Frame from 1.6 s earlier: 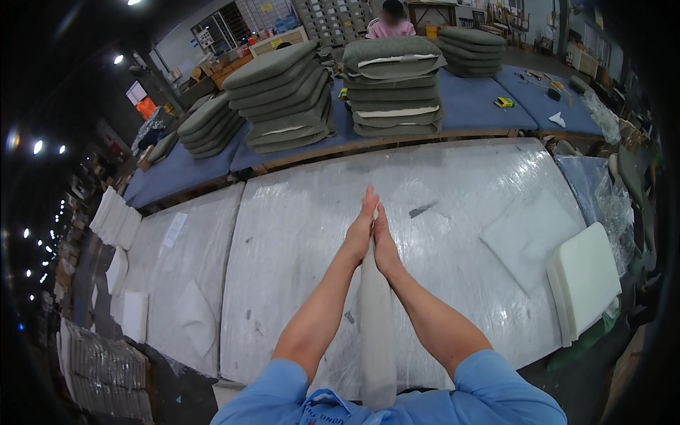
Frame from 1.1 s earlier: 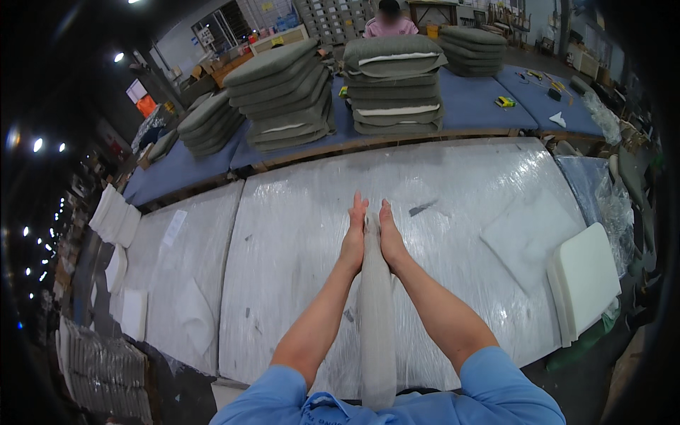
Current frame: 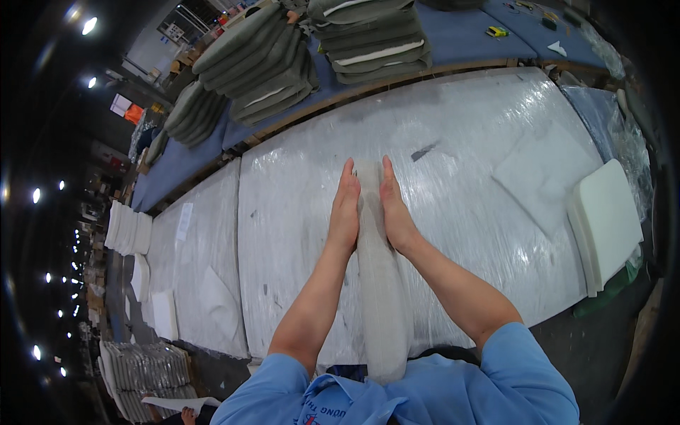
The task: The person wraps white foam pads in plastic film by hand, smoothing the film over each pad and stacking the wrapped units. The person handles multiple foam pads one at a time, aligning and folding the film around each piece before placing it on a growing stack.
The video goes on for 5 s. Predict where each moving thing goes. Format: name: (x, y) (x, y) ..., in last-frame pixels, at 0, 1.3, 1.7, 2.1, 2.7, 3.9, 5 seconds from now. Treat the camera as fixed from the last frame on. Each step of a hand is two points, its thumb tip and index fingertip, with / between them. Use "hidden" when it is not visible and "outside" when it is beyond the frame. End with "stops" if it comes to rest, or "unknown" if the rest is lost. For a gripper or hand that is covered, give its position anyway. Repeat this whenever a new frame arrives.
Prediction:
foam cushion in pale fabric cover: (379, 260) (354, 283) (349, 289) (347, 292) (358, 285) (354, 269) (384, 266)
left hand: (352, 170)/(350, 157) (337, 269)/(308, 241) (321, 271)/(301, 247) (310, 277)/(298, 261) (295, 265)/(307, 245) (335, 202)/(326, 186) (362, 269)/(364, 243)
right hand: (386, 179)/(387, 162) (355, 235)/(358, 218) (364, 227)/(371, 218) (339, 275)/(346, 246) (381, 239)/(383, 229) unknown

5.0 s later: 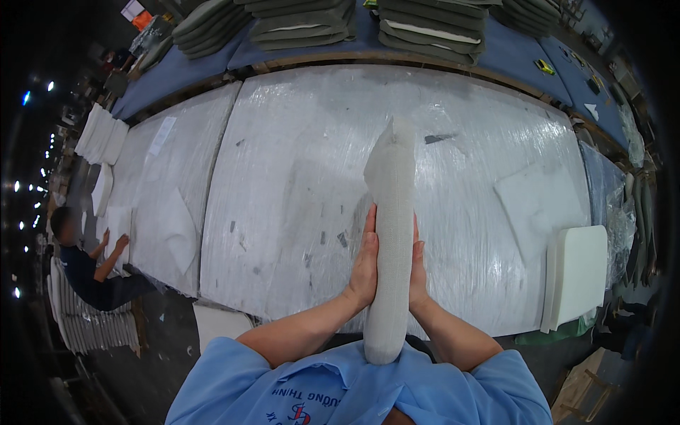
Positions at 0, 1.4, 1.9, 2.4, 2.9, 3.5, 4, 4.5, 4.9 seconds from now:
foam cushion in pale fabric cover: (391, 236) (379, 226) (344, 226) (358, 231) (335, 255) (349, 328) (352, 318) (329, 312) (320, 303)
left hand: (371, 232)/(374, 204) (358, 211)/(374, 208) (348, 240)/(343, 235) (333, 317)/(310, 268) (282, 297)/(262, 271) (260, 308)/(265, 302) (266, 306)/(272, 302) (242, 323)/(252, 317) (258, 334)/(264, 323)
right hand: (424, 241)/(409, 210) (409, 197)/(403, 176) (387, 219)/(386, 216) (378, 276)/(374, 285) (386, 273)/(399, 270) (416, 360)/(422, 341) (433, 297)/(403, 292) (370, 348)/(351, 341) (315, 400)/(308, 378)

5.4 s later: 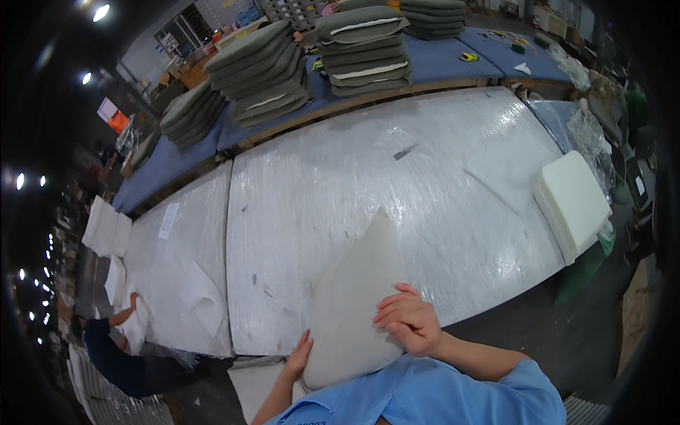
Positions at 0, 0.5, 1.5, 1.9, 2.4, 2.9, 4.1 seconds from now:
foam cushion in pale fabric cover: (354, 306) (379, 315) (379, 306) (385, 298) (406, 251) (412, 231) (376, 233)
left hand: (311, 338)/(310, 330) (341, 307)/(324, 294) (330, 274)/(312, 267) (321, 294)/(312, 289) (367, 267)/(365, 254) (412, 291)/(398, 253) (396, 298)/(367, 253)
right hand: (390, 327)/(383, 327) (419, 319)/(422, 297) (401, 263)/(411, 251) (435, 277)/(419, 287) (420, 261)/(432, 228) (419, 241)/(432, 227) (376, 224)/(392, 200)

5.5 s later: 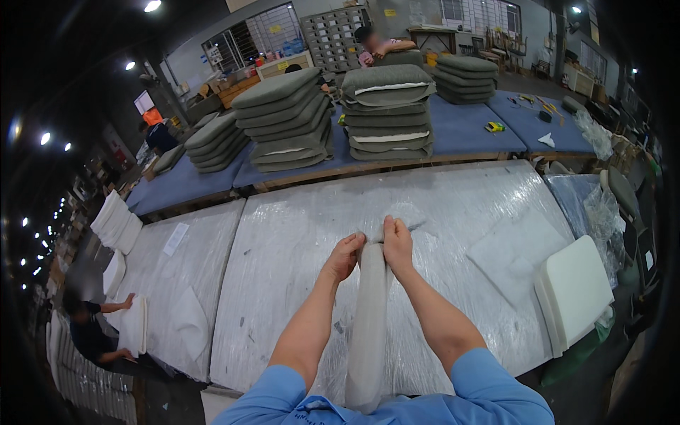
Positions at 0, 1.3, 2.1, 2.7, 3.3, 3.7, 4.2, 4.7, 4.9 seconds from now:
foam cushion in pale fabric cover: (370, 317) (367, 319) (355, 331) (358, 334) (356, 329) (364, 328) (362, 331) (350, 331) (353, 330)
left hand: (362, 234)/(371, 238) (370, 235)/(375, 245) (354, 240)/(360, 247) (356, 238)/(359, 244) (350, 240)/(362, 245) (368, 239)/(376, 246) (365, 238)/(368, 246) (347, 241)/(350, 248) (348, 242)/(348, 249)
right hand: (386, 218)/(386, 234) (390, 216)/(387, 235) (366, 222)/(365, 233) (365, 226)/(359, 238) (370, 228)/(366, 238) (382, 229)/(377, 239) (380, 230)/(375, 240) (368, 231)/(363, 241) (368, 229)/(363, 241)

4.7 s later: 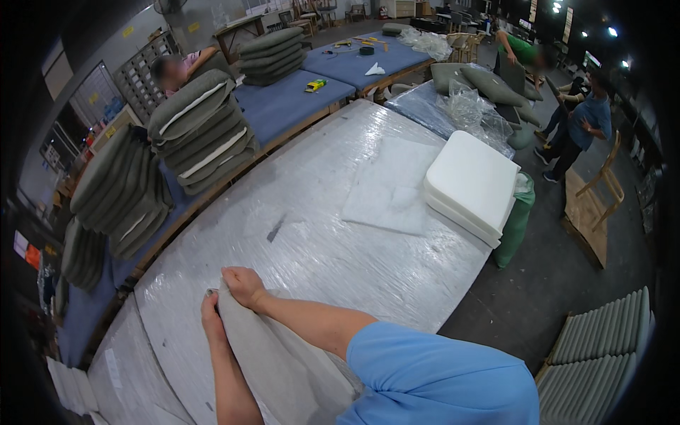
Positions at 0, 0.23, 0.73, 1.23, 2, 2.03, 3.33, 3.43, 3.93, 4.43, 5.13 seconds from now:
foam cushion in pale fabric cover: (278, 367) (281, 364) (282, 360) (283, 359) (284, 360) (284, 359) (287, 338) (293, 346) (269, 385) (328, 399) (539, 399)
left hand: (213, 291)/(220, 295) (215, 291)/(220, 297) (221, 287)/(224, 294) (221, 284)/(223, 294) (230, 276)/(233, 290) (233, 275)/(234, 290) (242, 268)/(245, 260) (259, 299)/(258, 281) (236, 395)/(226, 375) (314, 416)/(284, 390) (569, 355)/(557, 359)
right hand: (224, 268)/(229, 278) (223, 267)/(229, 279) (227, 264)/(233, 276) (229, 264)/(234, 277) (223, 269)/(228, 281) (223, 269)/(228, 280) (290, 416)/(293, 359) (290, 418)/(298, 362) (377, 415)/(379, 403) (451, 417)/(448, 412) (540, 423)/(533, 412)

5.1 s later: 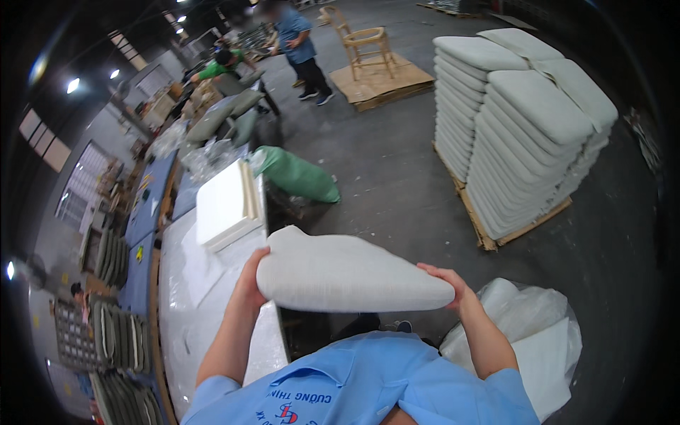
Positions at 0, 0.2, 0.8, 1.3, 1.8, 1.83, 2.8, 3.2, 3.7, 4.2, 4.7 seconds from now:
foam cushion in pale fabric cover: (345, 273) (393, 255) (475, 249) (579, 209) (554, 65) (549, 69) (547, 98) (552, 102) (550, 105) (547, 100) (547, 100)
left hand: (266, 243)/(287, 247) (327, 185)/(345, 213) (440, 204)/(449, 205) (527, 198)/(535, 203) (552, 143)/(559, 155) (540, 144)/(546, 156) (500, 72)/(501, 73) (505, 82)/(503, 85) (506, 81)/(502, 84) (502, 120)/(501, 123) (491, 114)/(493, 108)
right hand: (429, 266)/(415, 266) (450, 289)/(430, 296) (520, 327)/(523, 317) (634, 224)/(632, 234) outside (540, 10)/(548, 10) (588, 134)/(592, 145) (588, 138)/(591, 147) (593, 144)/(591, 152) (569, 144)/(569, 150) (507, 159)/(507, 165)

